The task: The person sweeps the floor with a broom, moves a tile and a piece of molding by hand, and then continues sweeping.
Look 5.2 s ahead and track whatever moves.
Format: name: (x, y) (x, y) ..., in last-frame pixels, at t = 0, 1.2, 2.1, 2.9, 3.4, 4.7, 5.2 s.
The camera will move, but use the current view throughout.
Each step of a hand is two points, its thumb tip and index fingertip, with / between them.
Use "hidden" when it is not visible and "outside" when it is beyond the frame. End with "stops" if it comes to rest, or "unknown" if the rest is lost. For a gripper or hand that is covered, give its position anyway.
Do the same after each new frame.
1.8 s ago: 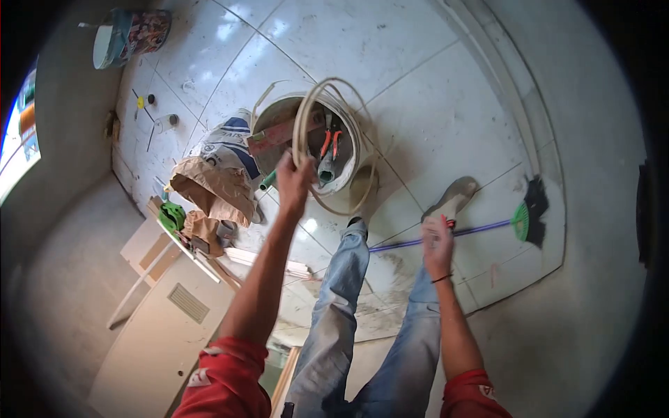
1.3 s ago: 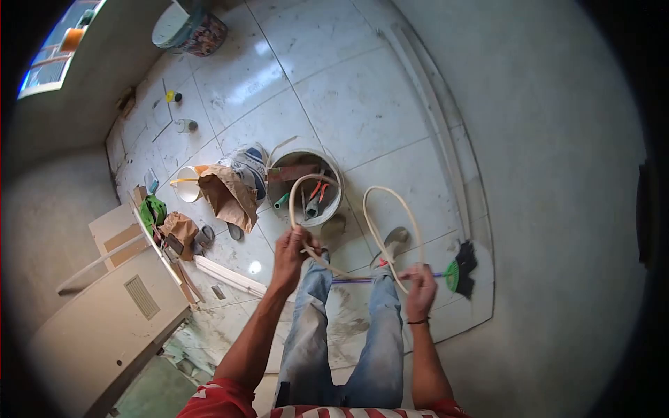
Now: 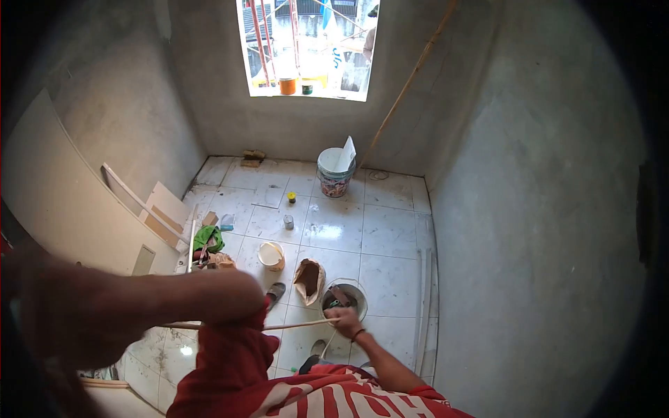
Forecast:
coiled beige hose: (287, 326) (215, 353) (252, 322) (299, 312) (405, 304) (349, 306) (356, 311)
left hand: (41, 290)/(47, 303) (82, 316)/(61, 294) (285, 334)/(304, 326) (379, 343)/(383, 347) (395, 302)/(393, 301) (361, 303)/(359, 302) (370, 309)/(365, 303)
right hand: (327, 314)/(329, 316) (270, 335)/(276, 331) (236, 276)/(231, 267) (329, 321)/(326, 318) (413, 301)/(408, 311) (347, 309)/(354, 309) (400, 349)/(413, 349)

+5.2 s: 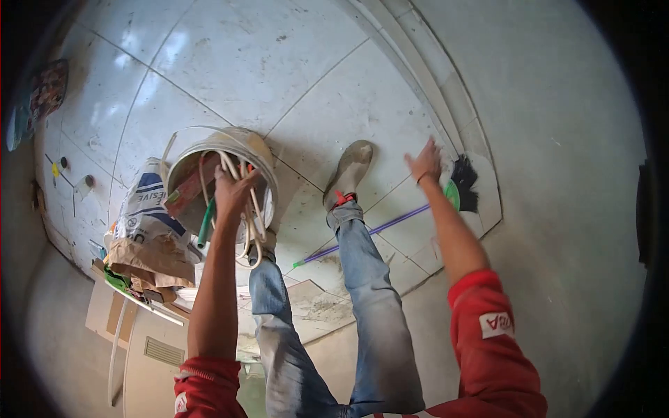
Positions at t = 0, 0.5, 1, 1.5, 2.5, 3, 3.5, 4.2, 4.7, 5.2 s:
coiled beige hose: (243, 199) (500, 251) stops
yellow bucket of tools: (222, 186) (222, 186) (222, 186) (222, 186) (222, 191) (404, 241) (491, 264) (489, 244) stops
long gray molding strips: (413, 65) (396, 57) (371, 36) (372, 79) (177, 398) outside (513, 374) (528, 321) (566, 328) (557, 305)
left hand: (255, 171)/(233, 163) (323, 220)/(308, 200) (365, 173)/(356, 167) (366, 80)/(368, 85) unknown
right hand: (406, 154)/(431, 135) (415, 108)/(434, 91) (400, 116)/(418, 103) (401, 203)/(419, 183) (267, 213)/(287, 202) unknown

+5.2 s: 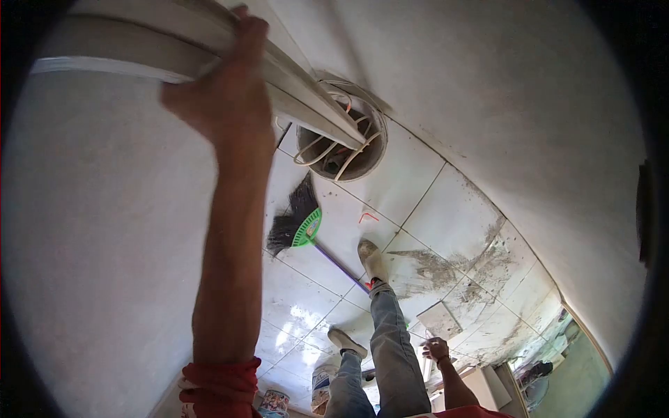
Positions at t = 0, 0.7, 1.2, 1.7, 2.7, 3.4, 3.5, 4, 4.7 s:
long gray molding strips: (219, 57) (333, 87) (249, 144) stops
green broom with purple handle: (322, 250) (322, 250) (322, 250) (322, 250) (303, 268) (280, 290) (274, 309) (284, 337) (277, 356)
left hand: (259, 22)/(227, 13) (337, 35)/(303, 30) (311, 250)/(293, 238) (340, 380)/(322, 378) (317, 390)/(309, 390) (308, 407)/(308, 403) (310, 405)/(311, 402) (307, 405)/(308, 401) (299, 403)/(301, 399)
right hand: (426, 343)/(427, 341) (423, 335)/(423, 332) (424, 324)/(424, 320) (365, 274)/(364, 269) (300, 289)/(299, 280) (271, 310)/(269, 298) (270, 328)/(262, 317) (294, 351)/(286, 343) (303, 379)/(296, 368)

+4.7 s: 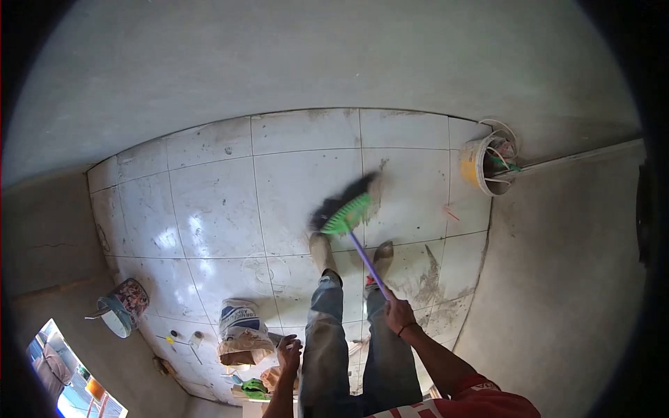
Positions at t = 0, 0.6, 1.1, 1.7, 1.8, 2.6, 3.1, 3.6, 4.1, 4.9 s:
green broom with purple handle: (364, 257) (352, 215) (402, 214) (415, 247) (410, 246) (168, 318) (167, 301) (101, 263) (81, 240) (60, 229)
left hand: (298, 341)/(296, 337) (309, 342)/(306, 338) (327, 346)/(323, 342) (322, 359)/(318, 354) (318, 363)/(313, 358) (235, 379)/(236, 376) (214, 381)/(217, 378) (187, 364)/(191, 362) (137, 334)/(143, 331) (100, 333)/(105, 332)
right hand: (388, 303)/(385, 286) (368, 249)/(365, 233) (408, 256)/(410, 240) (420, 294)/(422, 280) (412, 290)/(415, 277) (199, 343)/(189, 326) (184, 339)/(187, 327) (99, 268)/(100, 268) (71, 254)/(79, 249) (60, 240)/(62, 241)

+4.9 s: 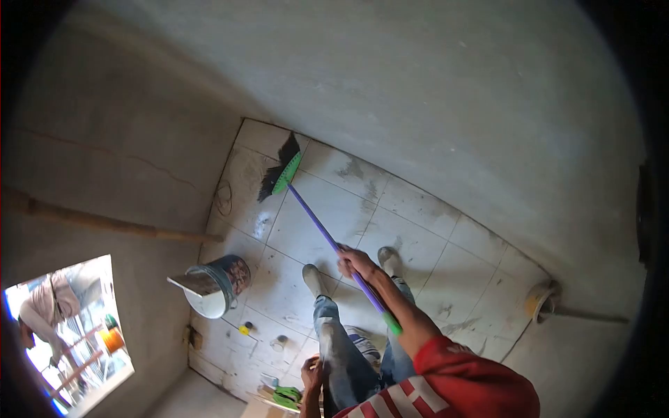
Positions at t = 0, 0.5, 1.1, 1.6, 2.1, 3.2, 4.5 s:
green broom with purple handle: (319, 225) (355, 301) (382, 349) (387, 371) (401, 388) (324, 232) (387, 275)
left hand: (321, 361)/(318, 358) (222, 343)/(224, 341) (271, 341)/(271, 332) (277, 360)/(278, 352) (287, 356)/(286, 350) (289, 278)/(290, 267) (297, 280)/(296, 272)
right hand: (338, 252)/(339, 253) (350, 334)/(351, 322) (373, 367)/(372, 368) (366, 400)/(371, 389) (377, 406)/(375, 404) (315, 262)/(310, 264) (354, 316)/(349, 306)

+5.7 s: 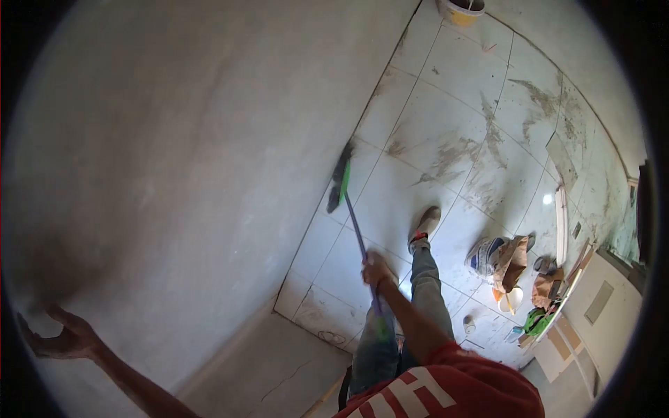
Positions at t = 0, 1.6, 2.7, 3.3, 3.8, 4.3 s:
green broom with purple handle: (358, 232) hidden (478, 218) (450, 172) (391, 169) (499, 95)

